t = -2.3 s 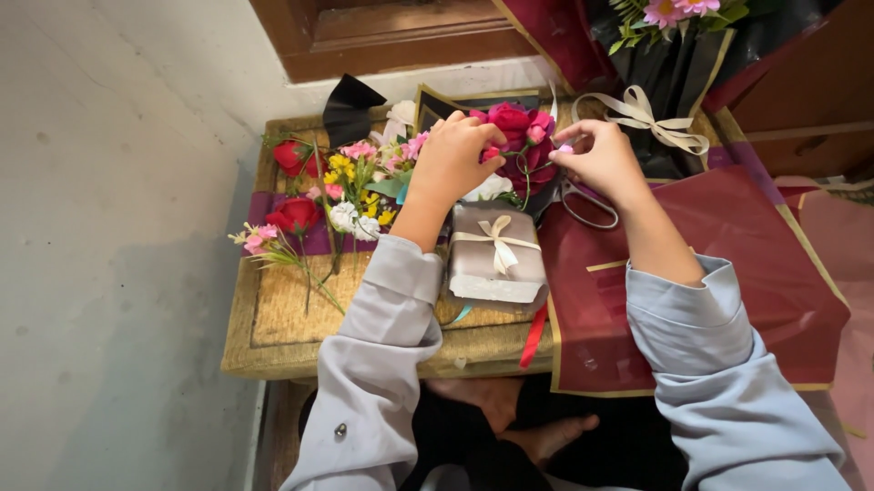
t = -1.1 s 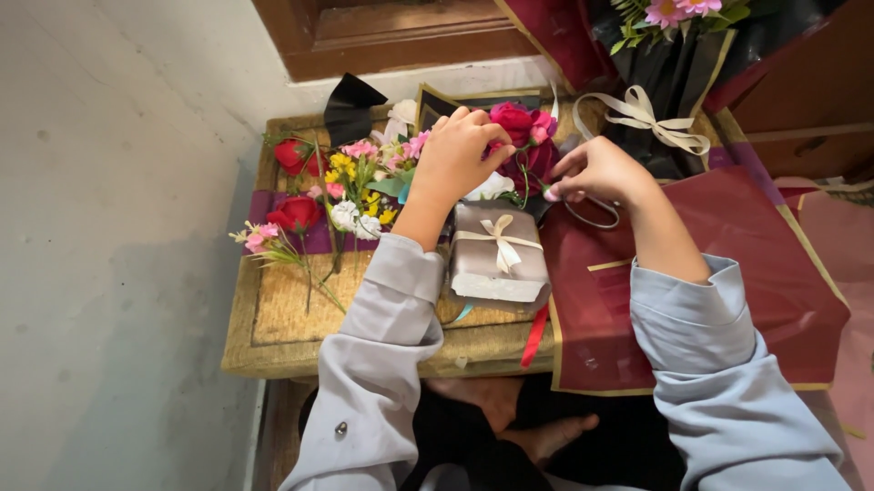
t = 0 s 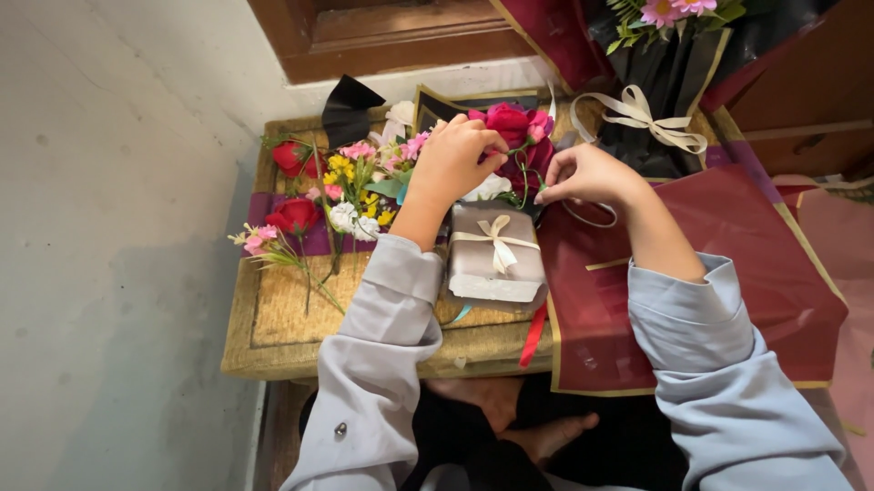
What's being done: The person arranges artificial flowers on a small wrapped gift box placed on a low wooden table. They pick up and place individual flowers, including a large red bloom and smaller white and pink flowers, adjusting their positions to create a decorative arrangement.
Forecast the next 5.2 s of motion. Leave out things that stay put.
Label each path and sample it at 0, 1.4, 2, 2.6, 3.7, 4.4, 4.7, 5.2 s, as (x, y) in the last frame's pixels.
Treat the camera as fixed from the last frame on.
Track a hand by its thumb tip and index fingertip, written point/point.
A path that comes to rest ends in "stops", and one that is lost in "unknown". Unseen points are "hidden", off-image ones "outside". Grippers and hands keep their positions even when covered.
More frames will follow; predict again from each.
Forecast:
left hand: (502, 162)/(497, 156) (496, 169)/(499, 157) (496, 171)/(500, 158) (498, 171)/(500, 158) (503, 166)/(503, 159) (503, 164)/(501, 150) (505, 170)/(500, 158) (519, 180)/(515, 167)
right hand: (541, 203)/(548, 190) (537, 174)/(533, 166) (533, 172)/(536, 163) (528, 176)/(529, 172) (546, 178)/(539, 168) (528, 155)/(529, 139) stops

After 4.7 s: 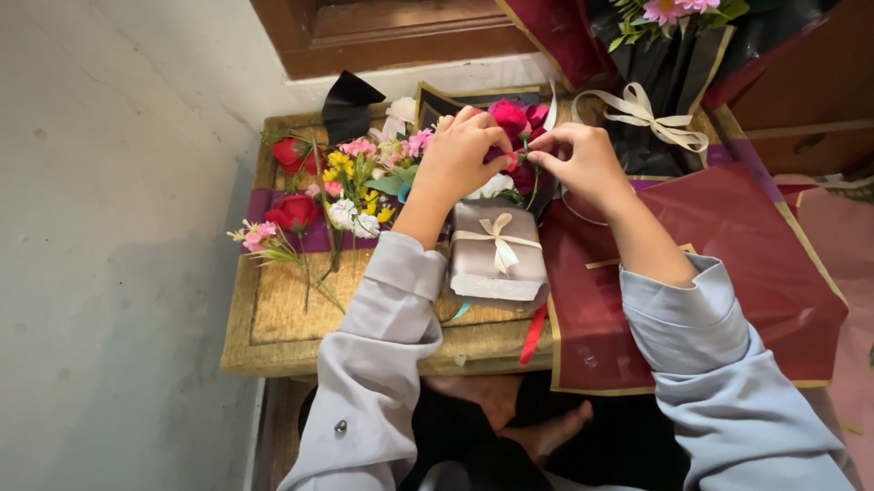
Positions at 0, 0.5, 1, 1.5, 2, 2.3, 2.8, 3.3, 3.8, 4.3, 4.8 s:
pink rosebud sprig: (523, 155) (531, 159) (538, 171) (529, 165) (532, 170) (529, 167) (528, 156) (527, 154) (528, 154) (531, 161) (538, 159)
left hand: (507, 167)/(502, 155) (521, 177)/(518, 164) (539, 191)/(535, 169) (531, 187)/(512, 160) (527, 165)/(512, 160) (520, 165)/(512, 159) (515, 146)/(513, 139) (519, 163)/(508, 152) (516, 173)/(509, 165) (516, 174)/(508, 164) (516, 155)/(509, 147)
right hand: (531, 158)/(529, 146) (535, 153)/(533, 143) (536, 160)/(525, 136) (533, 171)/(523, 143) (537, 180)/(527, 129) (538, 152)/(530, 133) (539, 153)/(532, 141) (545, 135)/(536, 124) (537, 152)/(532, 146) (542, 157)/(542, 152) (586, 131)/(564, 122)

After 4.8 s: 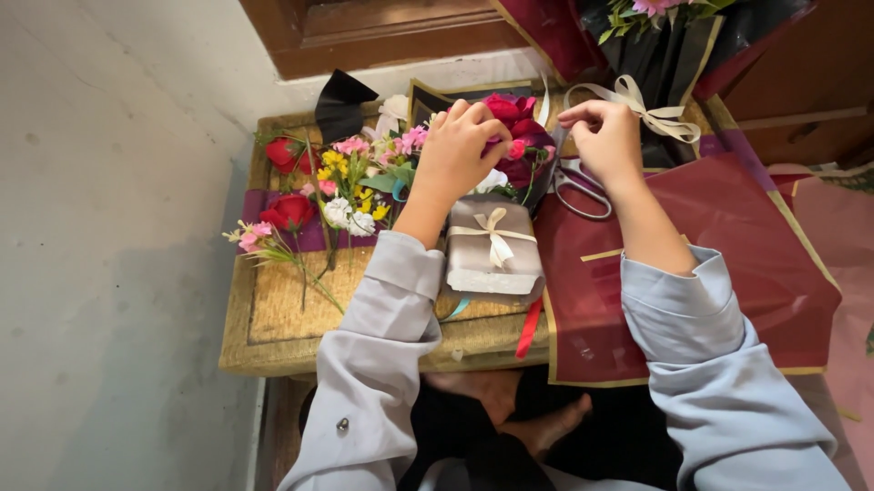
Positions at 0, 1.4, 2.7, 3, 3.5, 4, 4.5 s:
pink rosebud sprig: (531, 154) (543, 142) (547, 143) (545, 143) (543, 143) hidden hidden
left hand: (509, 150)/(502, 142) (504, 154)/(500, 143) (506, 153)/(501, 142) (505, 153)/(500, 143) (502, 151)/(500, 140) (478, 158)/(471, 155) (473, 209)/(474, 192)
right hand: (579, 125)/(557, 116) (549, 155)/(535, 120) (563, 140)/(551, 121) (555, 145)/(552, 135) (536, 154)/(537, 135) (505, 166)/(503, 150) (493, 204)/(492, 189)

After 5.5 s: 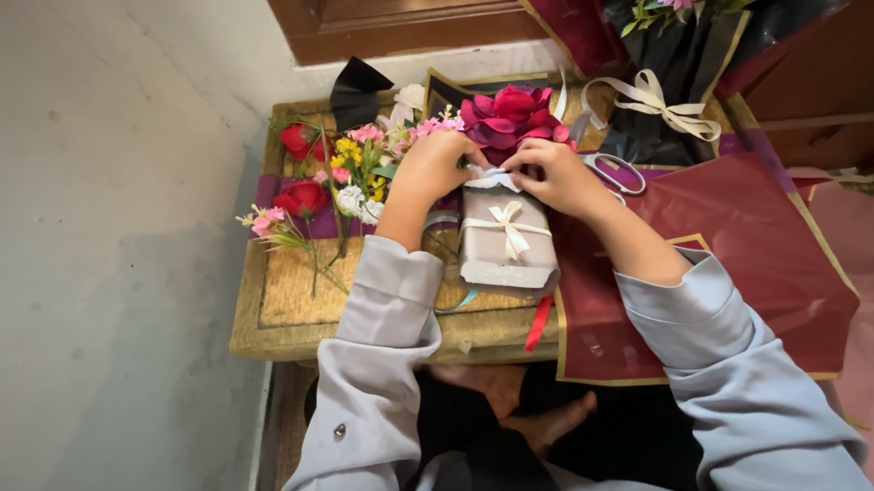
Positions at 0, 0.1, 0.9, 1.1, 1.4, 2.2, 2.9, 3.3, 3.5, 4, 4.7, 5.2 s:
white fabric flower: (493, 179) (494, 178) (487, 176) (491, 171) (486, 172) (495, 165) (499, 164) (500, 162) (501, 162) (505, 154) (495, 157) (493, 155)
grey wrapped box with cream bow: (508, 239) (508, 239) (490, 236) (492, 234) (500, 224) (500, 224) (500, 224) (500, 224) (500, 224) (497, 216) (491, 222) (494, 225)
left hand: (475, 178)/(483, 169) (476, 178)/(480, 169) (477, 170)/(469, 164) (476, 173)/(471, 162) (447, 128)/(443, 124) (441, 127)/(437, 118) (458, 119)/(456, 114) (499, 167)/(499, 158) (496, 166)/(490, 162) (495, 165)/(494, 150) (496, 189)/(497, 151) (493, 189)/(498, 137)
right hand: (512, 178)/(504, 169) (512, 178)/(504, 170) (508, 186)/(503, 179) (518, 170)/(508, 162) (522, 158)/(509, 152) (525, 164)/(513, 157) (512, 173)/(509, 155) (518, 175)/(521, 162) (521, 174)/(522, 167) (519, 170)/(527, 165) (510, 171)/(518, 166) (514, 170)/(521, 161)

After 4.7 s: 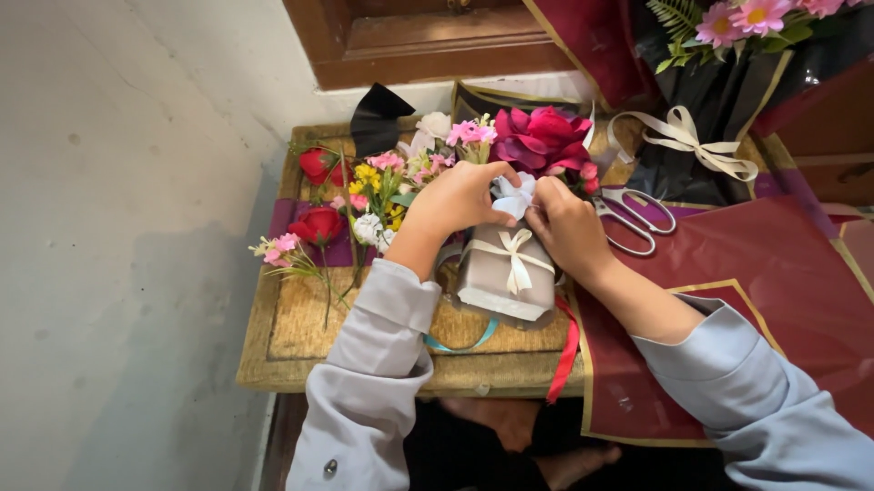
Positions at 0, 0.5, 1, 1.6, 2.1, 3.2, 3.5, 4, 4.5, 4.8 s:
left hand: (514, 230)/(516, 190) (512, 230)/(518, 177) (514, 197)/(513, 186) (507, 210)/(511, 194) (500, 213)/(504, 191) (518, 215)/(512, 194) (505, 221)/(505, 200) (506, 213)/(503, 195) (501, 214)/(505, 205) (501, 226)/(500, 218)
right hand: (529, 210)/(538, 205) (533, 208)/(541, 200) (545, 197)/(545, 188) (546, 200)/(544, 194) (551, 199)/(546, 194) (541, 201)/(540, 192) (538, 214)/(536, 194) (535, 217)/(531, 188) stops

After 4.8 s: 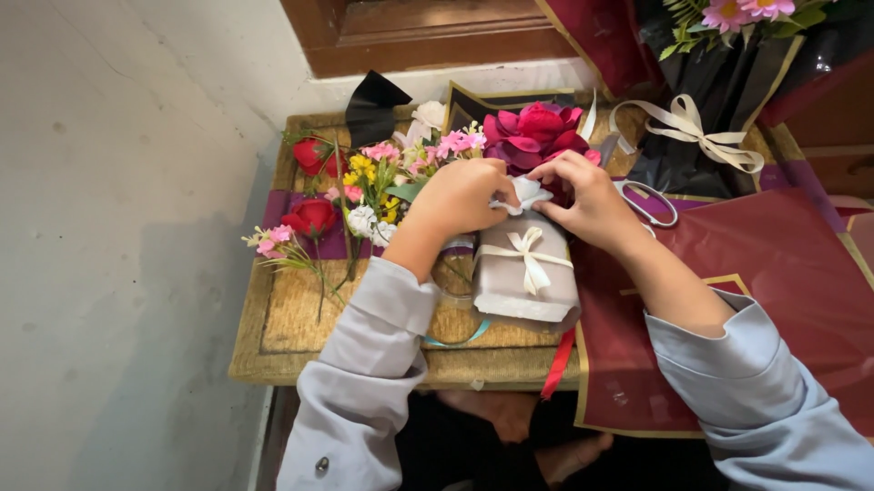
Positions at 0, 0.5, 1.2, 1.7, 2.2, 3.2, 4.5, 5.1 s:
white fabric flower: (526, 194) (522, 197) (523, 198) (515, 196) (516, 196) (513, 191) (516, 199) (507, 198)
left hand: (504, 215)/(504, 207) (513, 195)/(513, 187) (514, 209)/(509, 201) (515, 187)/(518, 179) (515, 196)/(512, 187) (492, 174)/(495, 174) (512, 195)/(512, 189) (496, 201)/(501, 182)
right hand: (534, 208)/(530, 175) (533, 208)/(526, 191) (535, 200)/(532, 178) (532, 197)/(530, 187) (531, 196)/(527, 187) (550, 185)/(532, 178) (531, 195)/(520, 178) (530, 197)/(527, 198)

